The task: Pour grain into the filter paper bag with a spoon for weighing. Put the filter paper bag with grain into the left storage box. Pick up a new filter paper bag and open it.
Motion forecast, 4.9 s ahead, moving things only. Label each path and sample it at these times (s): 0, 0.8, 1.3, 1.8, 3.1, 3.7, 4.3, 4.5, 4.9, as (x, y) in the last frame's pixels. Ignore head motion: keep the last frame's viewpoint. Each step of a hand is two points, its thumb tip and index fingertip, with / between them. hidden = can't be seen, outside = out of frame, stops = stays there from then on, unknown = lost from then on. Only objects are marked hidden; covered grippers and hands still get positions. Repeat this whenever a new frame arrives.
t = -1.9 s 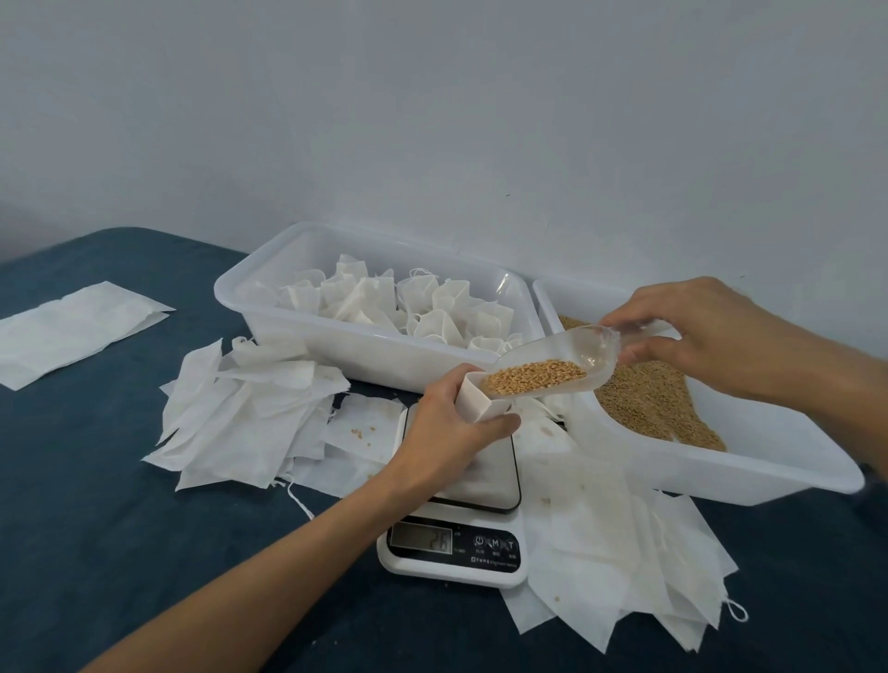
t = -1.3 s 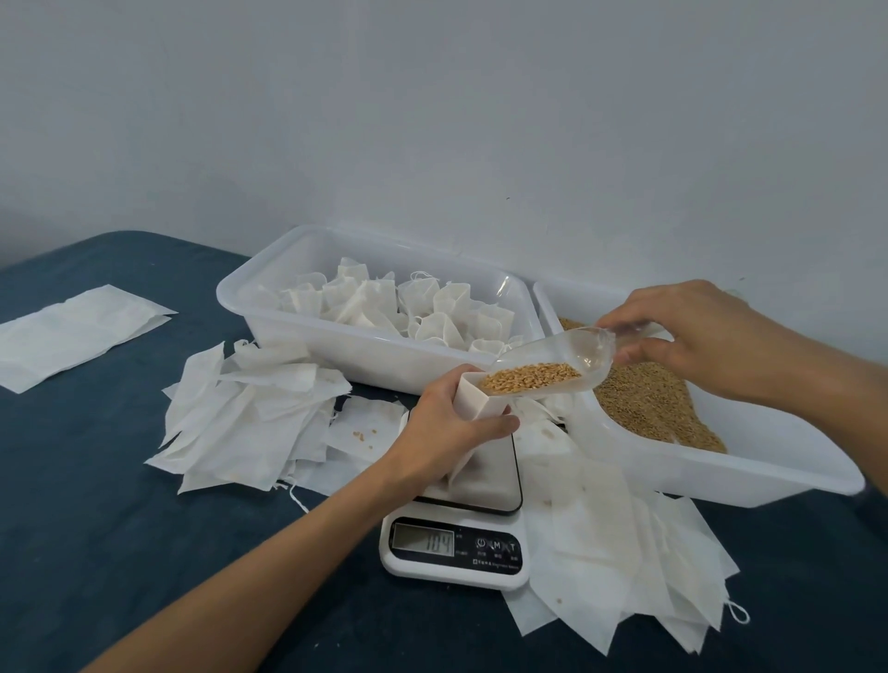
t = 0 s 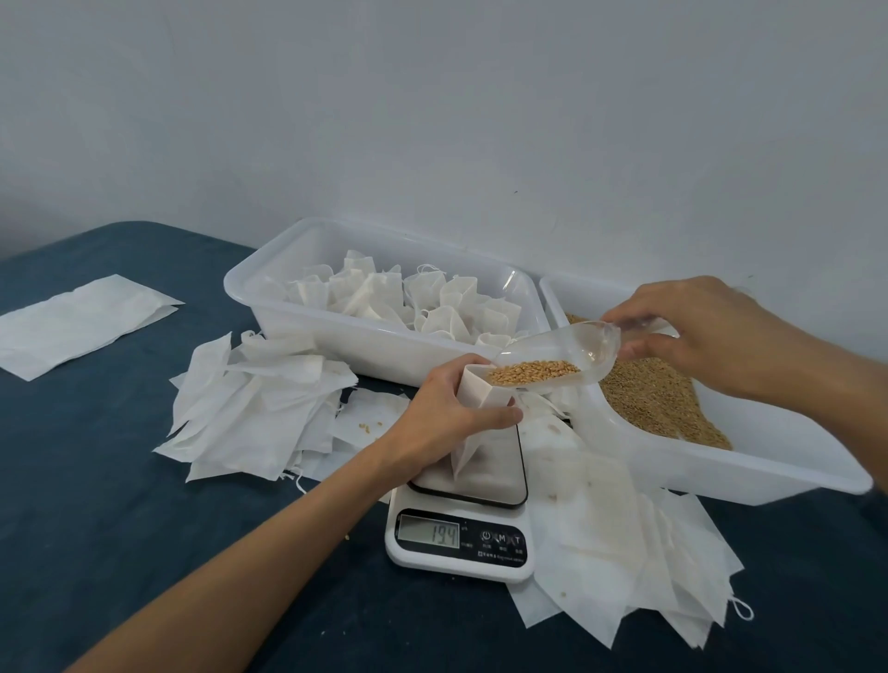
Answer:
clear plastic scoop: (573, 357) (574, 369) (632, 393) hidden (656, 409) stops
white filter paper bag: (480, 413) (481, 412) (477, 413) (449, 351) hidden hidden hidden hidden hidden
white filter paper bag: hidden hidden hidden hidden (584, 428) (493, 384) (506, 393) stops
left hand: (524, 410)/(509, 376) (523, 412)/(509, 387) (512, 397)/(509, 390) (451, 301)/(475, 319) (588, 452)/(603, 457) (473, 368)/(492, 361) (514, 399)/(507, 407) (517, 403)/(508, 410) (512, 403)/(514, 414)
right hand: (617, 344)/(598, 322) (616, 388)/(608, 378) (662, 412)/(675, 425) (607, 352)/(605, 340) (656, 351)/(644, 338) (519, 396)/(505, 389) (530, 390)/(510, 388) (534, 391)/(514, 390) (518, 397)/(516, 400)

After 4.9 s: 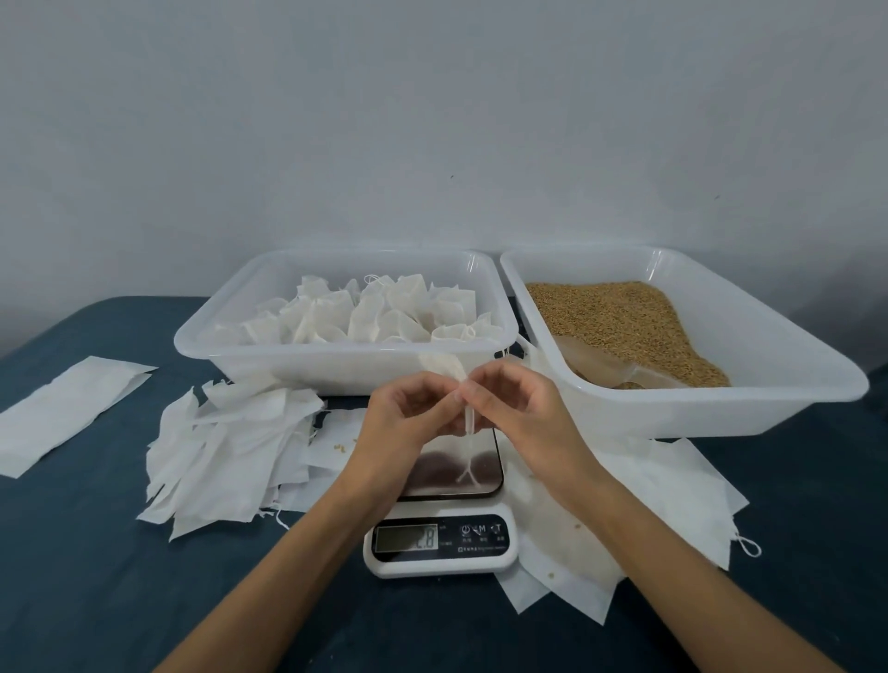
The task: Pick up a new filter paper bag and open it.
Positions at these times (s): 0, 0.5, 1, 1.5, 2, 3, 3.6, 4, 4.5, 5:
clear plastic scoop: (606, 366) (606, 366) (606, 366) (606, 366) (606, 366) (606, 366) (610, 366) (612, 365) (629, 332) (633, 336)
white filter paper bag: (451, 386) (465, 393) (465, 378) (465, 389) (470, 390) (456, 389) (442, 409) (455, 394) (437, 400) (429, 392)
left hand: (463, 393)/(469, 403) (450, 382)/(458, 398) (450, 384)/(456, 381) (444, 389)/(447, 381) (438, 384)/(440, 372) (423, 376)/(428, 365) (480, 406)/(461, 372) (498, 389)/(478, 360) (476, 399)/(465, 367) (465, 389)/(452, 362)
right hand: (462, 387)/(465, 389) (486, 387)/(473, 395) (477, 370)/(482, 391) (488, 373)/(497, 376) (493, 382)/(488, 392) (481, 377)/(510, 418) (419, 346)/(443, 395) (662, 378)/(672, 360) (665, 330)/(688, 332) (647, 335)/(664, 333)

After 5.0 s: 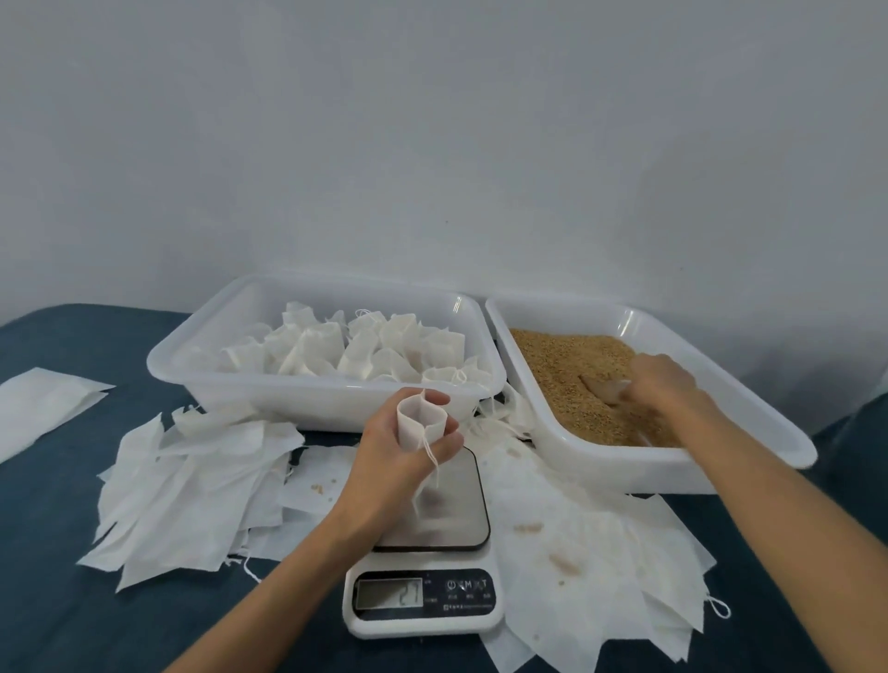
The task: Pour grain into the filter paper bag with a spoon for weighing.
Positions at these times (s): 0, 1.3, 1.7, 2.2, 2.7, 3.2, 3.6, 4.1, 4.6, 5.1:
clear plastic scoop: (608, 390) (530, 399) (525, 402) (524, 401) (515, 395) (507, 394) (506, 396) (507, 399) (502, 398) (499, 396)
white filter paper bag: (422, 437) (431, 449) (435, 456) (437, 458) (427, 450) (428, 451) (431, 452) (430, 452) (423, 458) (424, 459)
left hand: (459, 436)/(447, 407) (472, 452)/(456, 431) (479, 462)/(466, 436) (478, 459)/(466, 436) (470, 448)/(451, 421) (473, 452)/(451, 426) (474, 453)/(452, 423) (470, 452)/(453, 423) (464, 454)/(453, 429) (463, 453)/(453, 426)
right hand: (622, 390)/(637, 390) (570, 413)/(550, 388) (570, 405)/(544, 373) (566, 401)/(540, 373) (560, 391)/(534, 359) (553, 387)/(527, 354) (552, 387)/(527, 354) (552, 393)/(527, 361) (546, 389)/(523, 359) (543, 385)/(520, 356)

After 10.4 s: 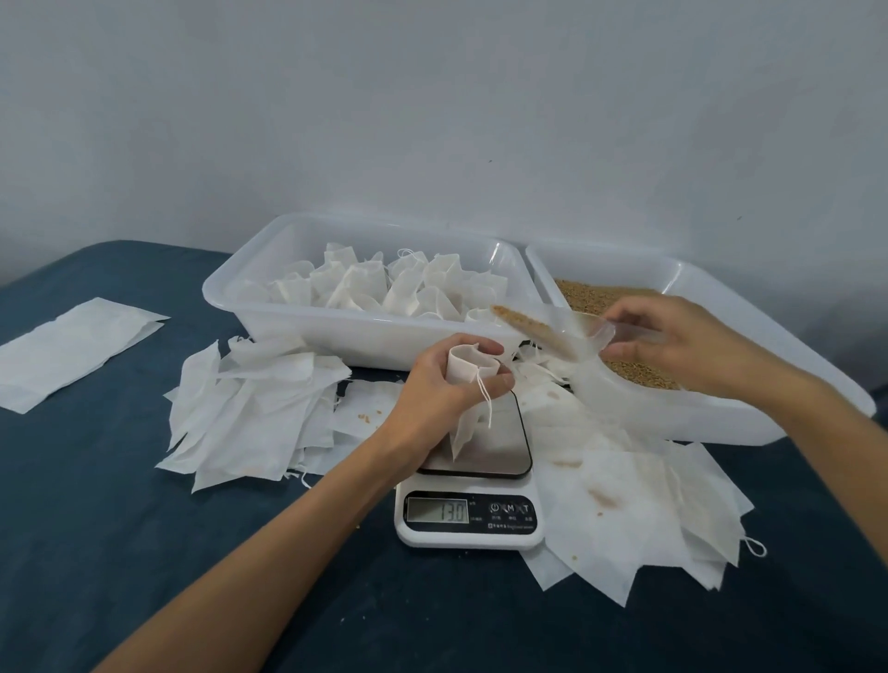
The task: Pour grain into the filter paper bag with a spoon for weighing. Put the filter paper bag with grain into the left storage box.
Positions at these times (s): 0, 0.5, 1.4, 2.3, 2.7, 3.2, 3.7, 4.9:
clear plastic scoop: (562, 332) (625, 347) (613, 309) (640, 338) (659, 358) stops
white filter paper bag: (470, 393) (466, 394) (473, 399) (455, 344) (460, 287) (475, 285) stops
white filter paper bag: hidden hidden hidden hidden hidden hidden (605, 459) (529, 369)
left hand: (507, 379)/(499, 356) (509, 367)/(501, 353) (514, 390)/(508, 356) (454, 292)/(481, 300) (457, 276)/(471, 262) (607, 485)/(617, 446) (626, 438)/(626, 435) (530, 368)/(513, 381)
right hand: (603, 353)/(599, 341) (653, 370)/(667, 365) (639, 333)/(642, 317) (623, 290)/(610, 301) (701, 296)/(658, 310) (709, 300)/(661, 312) (710, 300)/(662, 311) (526, 359)/(533, 367)

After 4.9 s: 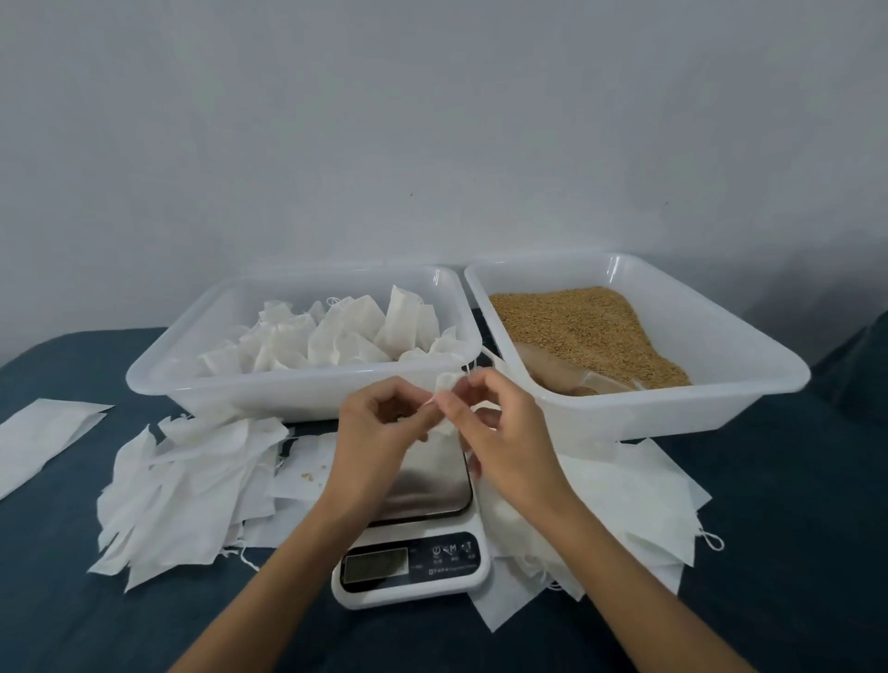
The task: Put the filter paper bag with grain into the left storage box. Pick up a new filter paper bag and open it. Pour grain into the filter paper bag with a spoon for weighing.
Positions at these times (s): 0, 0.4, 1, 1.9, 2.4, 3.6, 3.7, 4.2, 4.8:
clear plastic scoop: (566, 373) (566, 373) (566, 373) (566, 373) (566, 373) (574, 372) (570, 371) (609, 348) (597, 321)
white filter paper bag: (447, 402) (453, 396) (463, 397) (443, 388) (442, 394) (412, 410) stops
left hand: (449, 401)/(436, 416) (448, 400)/(457, 413) (435, 385)/(447, 391) (413, 391)/(420, 379) (390, 399)/(399, 380) (450, 404)/(434, 398) stops
right hand: (438, 394)/(449, 400) (458, 391)/(461, 390) (473, 366)/(474, 396) (461, 382)/(477, 416) (464, 389)/(492, 429) (600, 390)/(610, 388) (588, 393)/(600, 394) (633, 336)/(658, 339) (613, 328)/(628, 337)

